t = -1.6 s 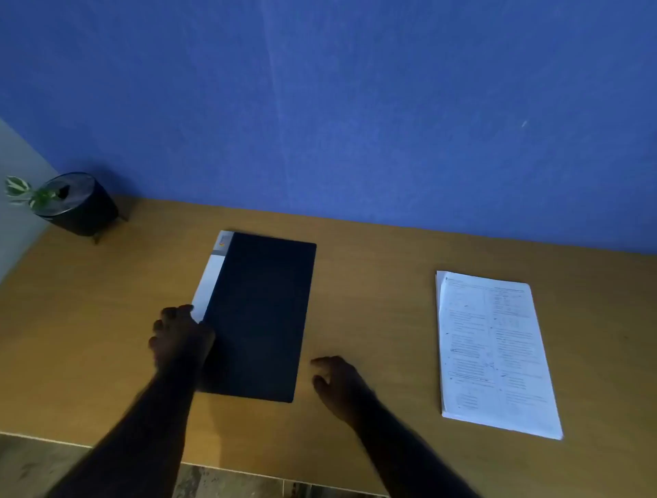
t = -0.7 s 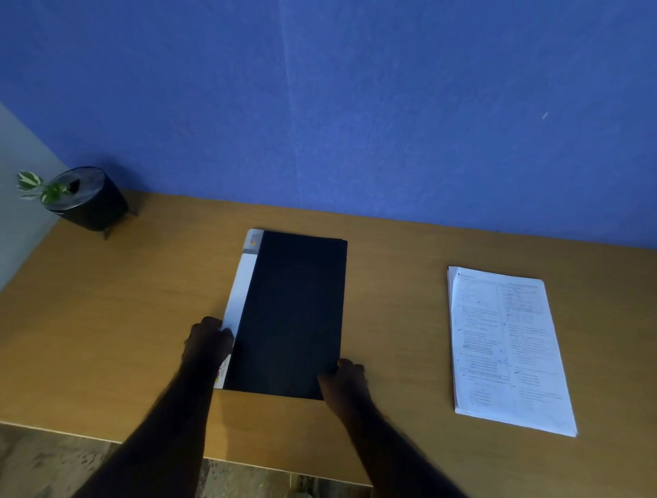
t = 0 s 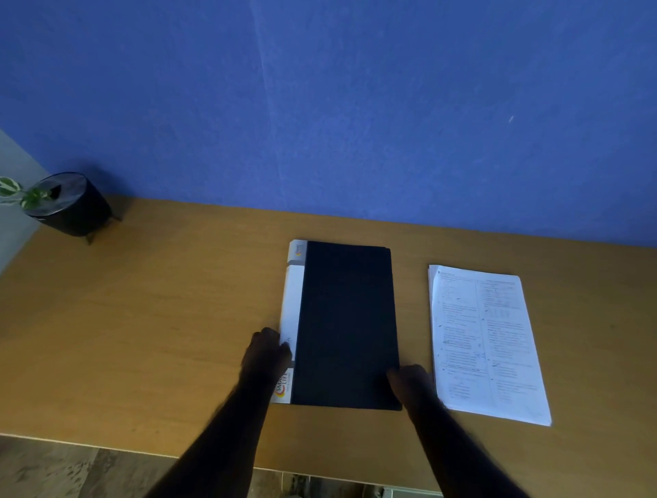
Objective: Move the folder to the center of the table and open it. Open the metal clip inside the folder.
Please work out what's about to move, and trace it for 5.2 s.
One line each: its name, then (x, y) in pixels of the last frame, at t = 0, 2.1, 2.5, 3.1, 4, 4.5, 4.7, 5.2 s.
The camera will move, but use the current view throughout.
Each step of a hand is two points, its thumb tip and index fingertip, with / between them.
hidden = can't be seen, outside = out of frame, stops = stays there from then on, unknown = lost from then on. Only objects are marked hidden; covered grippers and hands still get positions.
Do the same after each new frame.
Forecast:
black folder with white spine: (340, 322) hidden (294, 320) stops

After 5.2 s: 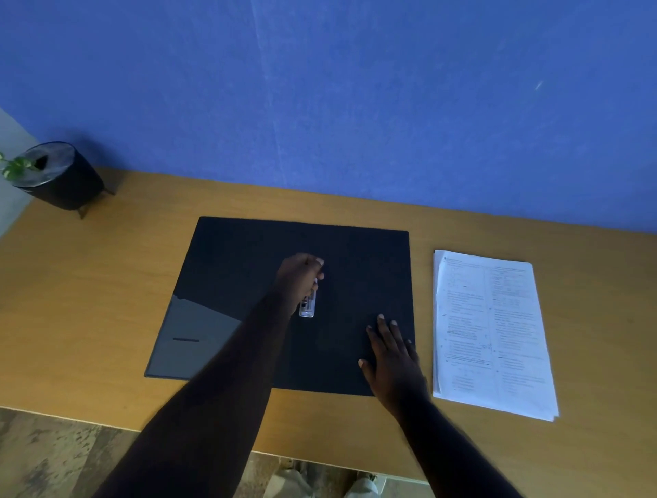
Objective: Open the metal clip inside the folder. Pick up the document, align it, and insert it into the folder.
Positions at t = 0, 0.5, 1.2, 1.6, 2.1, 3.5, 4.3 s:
stack of printed white papers: (491, 330) (491, 330) (492, 331) (492, 333) (497, 336) (566, 316) (566, 289)
left hand: (317, 262)/(322, 269) (428, 324)/(424, 310) (451, 331)/(439, 316) (450, 333)/(446, 321) (451, 336)/(442, 319) (468, 291)/(473, 282) (471, 279)/(479, 271)
right hand: (361, 358)/(372, 324) (506, 355)/(527, 335) (518, 360)/(532, 358) (522, 364)/(540, 359) (525, 346)/(528, 349) (566, 344)/(577, 310) (576, 322)/(583, 296)

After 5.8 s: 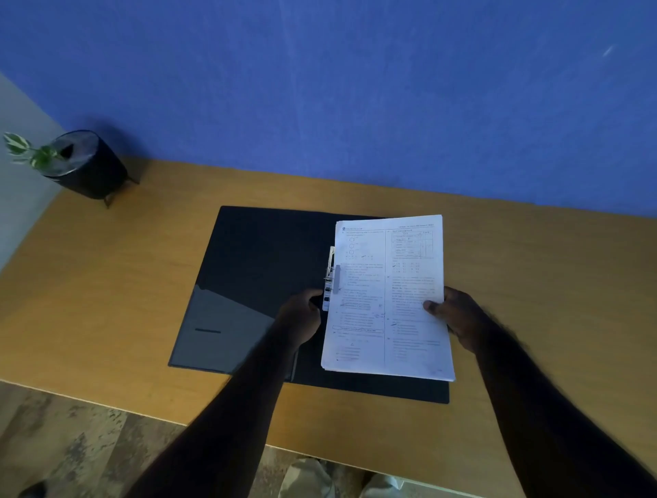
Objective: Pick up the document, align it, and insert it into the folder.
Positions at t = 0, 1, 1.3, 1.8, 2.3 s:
left hand: (311, 306)/(320, 291) (312, 308)/(322, 292) (314, 308)/(323, 294) (320, 258)/(326, 252) (327, 251)/(332, 269)
right hand: (424, 306)/(420, 298) (427, 303)/(428, 297) (426, 307)/(424, 304) (420, 321)/(431, 296) (419, 321)/(430, 294)

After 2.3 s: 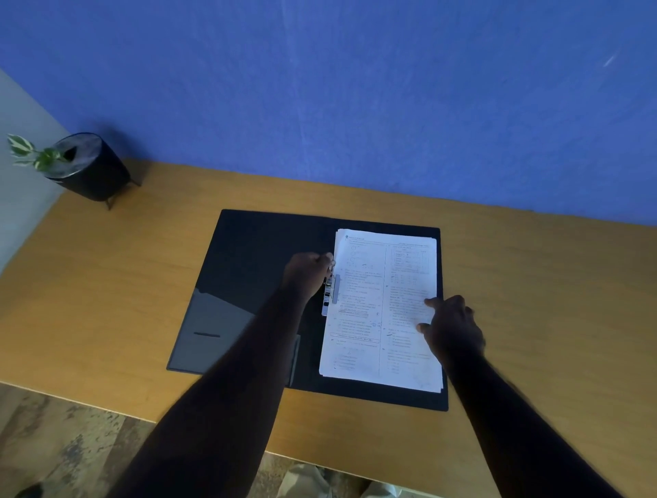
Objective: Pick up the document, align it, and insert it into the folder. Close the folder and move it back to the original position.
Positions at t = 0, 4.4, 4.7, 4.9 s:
black folder with white spine: (318, 303) (382, 310) stops
left hand: (327, 256)/(332, 274) (455, 366)/(455, 355) (436, 341)/(428, 344) (339, 322)/(326, 302)

